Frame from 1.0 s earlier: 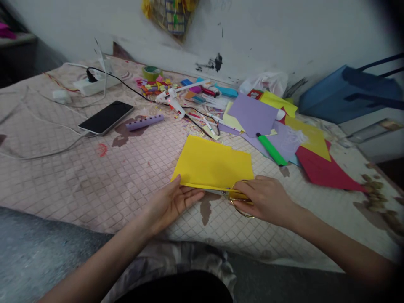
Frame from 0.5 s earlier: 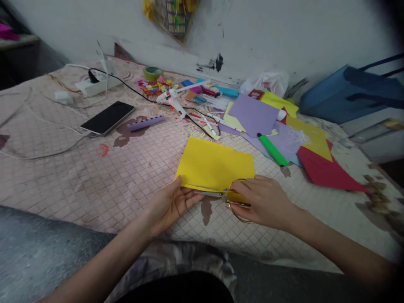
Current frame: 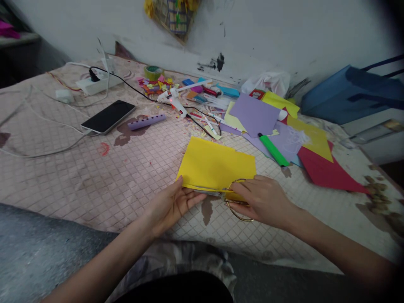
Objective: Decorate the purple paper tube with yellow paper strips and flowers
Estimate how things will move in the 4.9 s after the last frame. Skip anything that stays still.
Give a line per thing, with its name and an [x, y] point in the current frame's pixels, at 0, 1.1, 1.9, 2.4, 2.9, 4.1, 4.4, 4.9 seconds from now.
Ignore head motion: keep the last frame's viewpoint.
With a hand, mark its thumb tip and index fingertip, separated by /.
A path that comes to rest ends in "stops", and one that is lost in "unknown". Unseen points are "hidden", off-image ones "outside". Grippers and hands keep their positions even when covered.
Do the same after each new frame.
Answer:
left hand: [186, 178]/[199, 175] [188, 179]/[201, 176] [187, 178]/[201, 175] [187, 179]/[202, 177] [188, 180]/[202, 178] [192, 182]/[206, 179] stops

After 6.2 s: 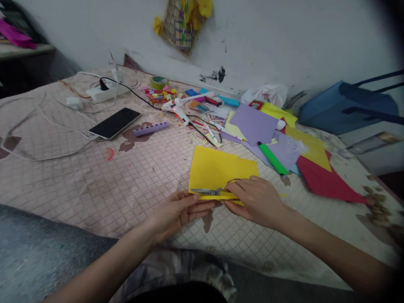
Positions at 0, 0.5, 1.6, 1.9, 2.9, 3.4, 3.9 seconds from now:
yellow paper sheet: [222, 171] [231, 171] [227, 180] [230, 168] [262, 118] stops
gold-handled scissors: [219, 192] [241, 170] [226, 145] [236, 139] [251, 128] [245, 133] [245, 133]
thin yellow paper strip: [229, 198] [226, 197] [217, 185] [222, 177] [215, 146] [206, 146] [186, 155]
left hand: [201, 197]/[211, 195] [188, 200]/[196, 197] [177, 174]/[181, 176] [184, 167]/[188, 171] [186, 143]/[189, 146] [185, 145]/[188, 147] [202, 159]/[201, 161]
right hand: [227, 199]/[229, 193] [247, 183]/[246, 176] [233, 151]/[231, 148] [243, 144]/[240, 141] [252, 132]/[256, 130] [220, 158]/[217, 160] [213, 161]/[215, 168]

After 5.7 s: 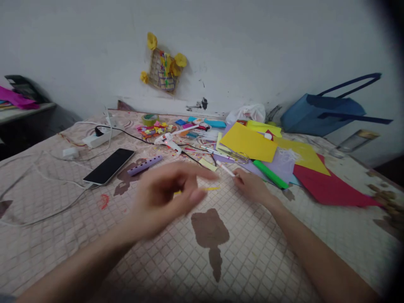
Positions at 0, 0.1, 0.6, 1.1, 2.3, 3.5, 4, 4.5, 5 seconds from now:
thin yellow paper strip: [205, 190] [205, 190] [202, 187] [182, 203] [185, 241] [182, 242] [186, 241] [184, 238] [183, 243]
white pen: [228, 171] [229, 169] [225, 169] [217, 179] [205, 184] stops
left hand: [198, 187]/[202, 173] [204, 186]/[206, 181] [202, 187]/[199, 189] [205, 182]/[203, 182] [210, 189]/[211, 191] [208, 187]/[209, 191] [208, 185]/[210, 192] [211, 189]/[210, 192] [209, 189]/[210, 193]
right hand: [236, 176]/[235, 174] [236, 177]/[234, 176] [227, 173]/[228, 178] [220, 179]/[216, 179] [214, 189]/[204, 183] [215, 191]/[203, 183] [214, 190]/[204, 188] [213, 189]/[205, 185] [213, 190]/[204, 184]

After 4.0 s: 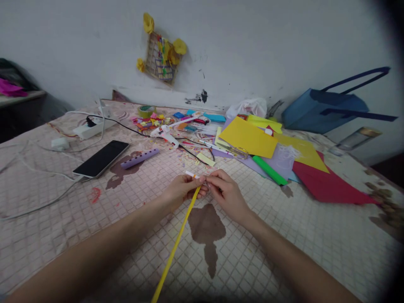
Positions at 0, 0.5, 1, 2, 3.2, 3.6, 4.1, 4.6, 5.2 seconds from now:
thin yellow paper strip: [179, 238] [176, 234] [175, 239] [178, 237] [164, 230] [170, 227] [165, 234] [164, 242] [170, 232]
right hand: [211, 185]/[200, 182] [209, 183]/[202, 179] [210, 185]/[201, 179] [211, 183]/[202, 174] [210, 182]/[204, 178] [211, 184]/[202, 179] stops

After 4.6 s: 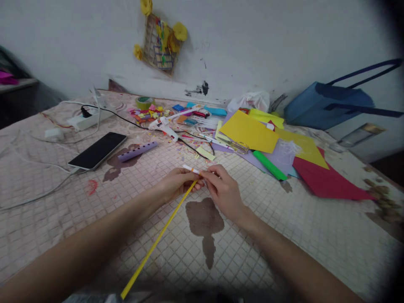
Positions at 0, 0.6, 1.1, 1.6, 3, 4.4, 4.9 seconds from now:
thin yellow paper strip: [162, 235] [168, 224] [167, 214] [174, 211] [172, 204] [174, 199] [175, 193]
left hand: [201, 178]/[203, 179] [200, 170]/[203, 181] [198, 167]/[201, 179] [199, 170]/[202, 181] [197, 169]/[201, 176] stops

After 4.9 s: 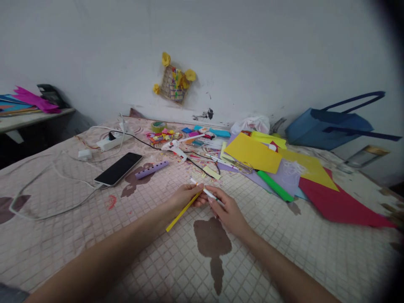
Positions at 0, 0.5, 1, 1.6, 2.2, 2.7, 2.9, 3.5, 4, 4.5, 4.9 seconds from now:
thin yellow paper strip: [184, 210] [185, 207] [189, 206] [193, 209] [194, 208] [196, 207] [198, 202] [199, 205] [199, 200] stops

